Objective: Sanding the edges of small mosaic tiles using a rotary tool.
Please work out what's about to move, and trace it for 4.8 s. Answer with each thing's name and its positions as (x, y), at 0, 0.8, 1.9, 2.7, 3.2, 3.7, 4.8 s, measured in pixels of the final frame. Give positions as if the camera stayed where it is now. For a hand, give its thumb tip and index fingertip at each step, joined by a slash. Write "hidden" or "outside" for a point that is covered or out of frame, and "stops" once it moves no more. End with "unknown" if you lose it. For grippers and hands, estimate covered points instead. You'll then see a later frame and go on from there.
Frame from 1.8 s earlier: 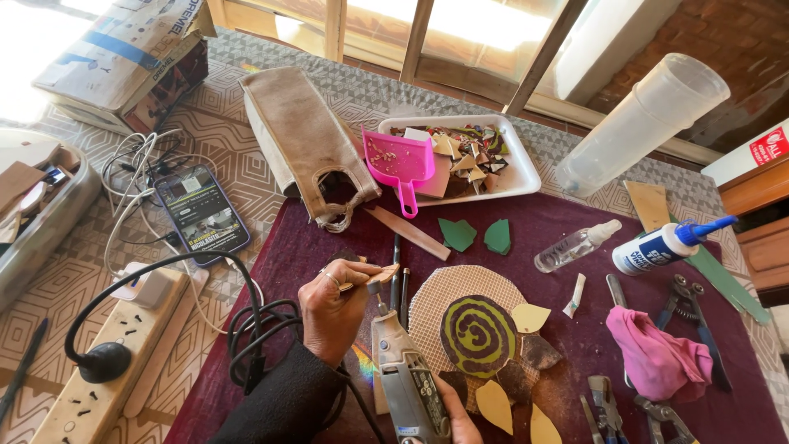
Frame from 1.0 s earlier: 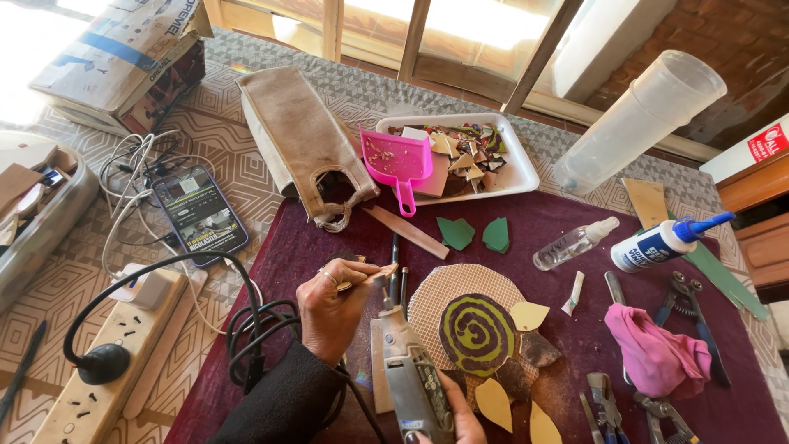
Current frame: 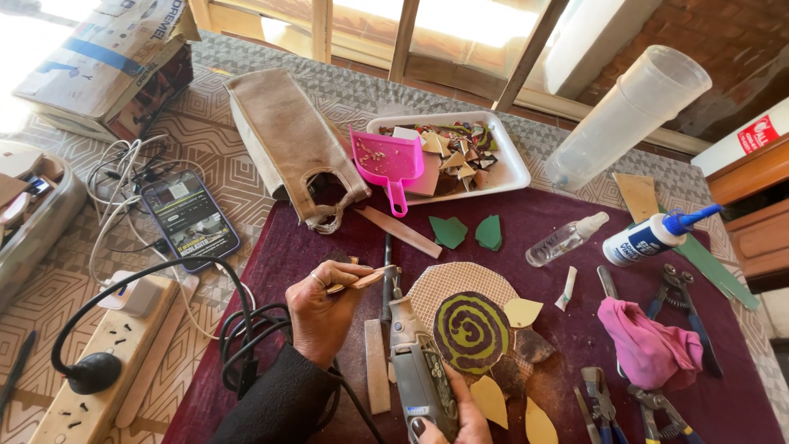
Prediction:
gray rotary tool: (419, 366) (423, 361) (450, 350) hidden hidden (495, 376) (453, 375)
dark brown tile piece: (362, 280) (365, 279) (346, 253) (392, 258) stops
pale yellow leaf-shaped tile: (523, 312) (523, 312) (523, 312) (523, 312) (540, 271) (507, 255) (431, 282)
left hand: (369, 278)/(354, 282) (367, 283)/(352, 284) (337, 256)/(338, 245) (427, 299)/(440, 265) (538, 274)/(539, 243) (493, 253)/(489, 234) (419, 291)/(418, 282)
right hand: (423, 422)/(432, 366) (426, 416)/(439, 355) (447, 402)/(456, 347) unknown

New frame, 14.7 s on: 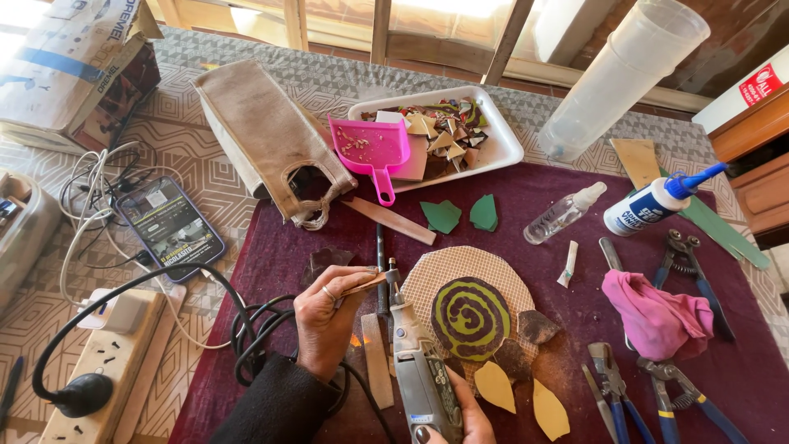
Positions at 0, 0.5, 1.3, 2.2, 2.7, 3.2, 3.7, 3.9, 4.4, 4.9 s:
left hand: (370, 287)/(370, 275) (371, 288)/(375, 276) (371, 285)/(359, 275) (371, 288)/(364, 283) (369, 286)/(361, 283) (369, 285)/(362, 285) (369, 285)/(360, 288) stops

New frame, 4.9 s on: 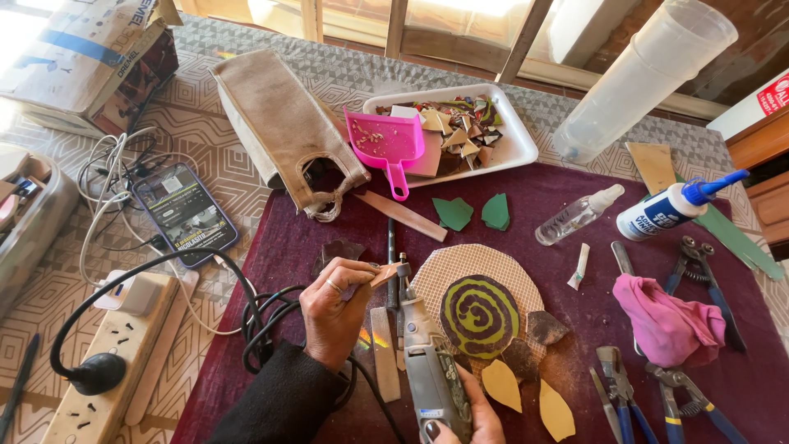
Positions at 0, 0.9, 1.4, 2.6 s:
gray rotary tool: (430, 366) (415, 376) (420, 372) (429, 365)

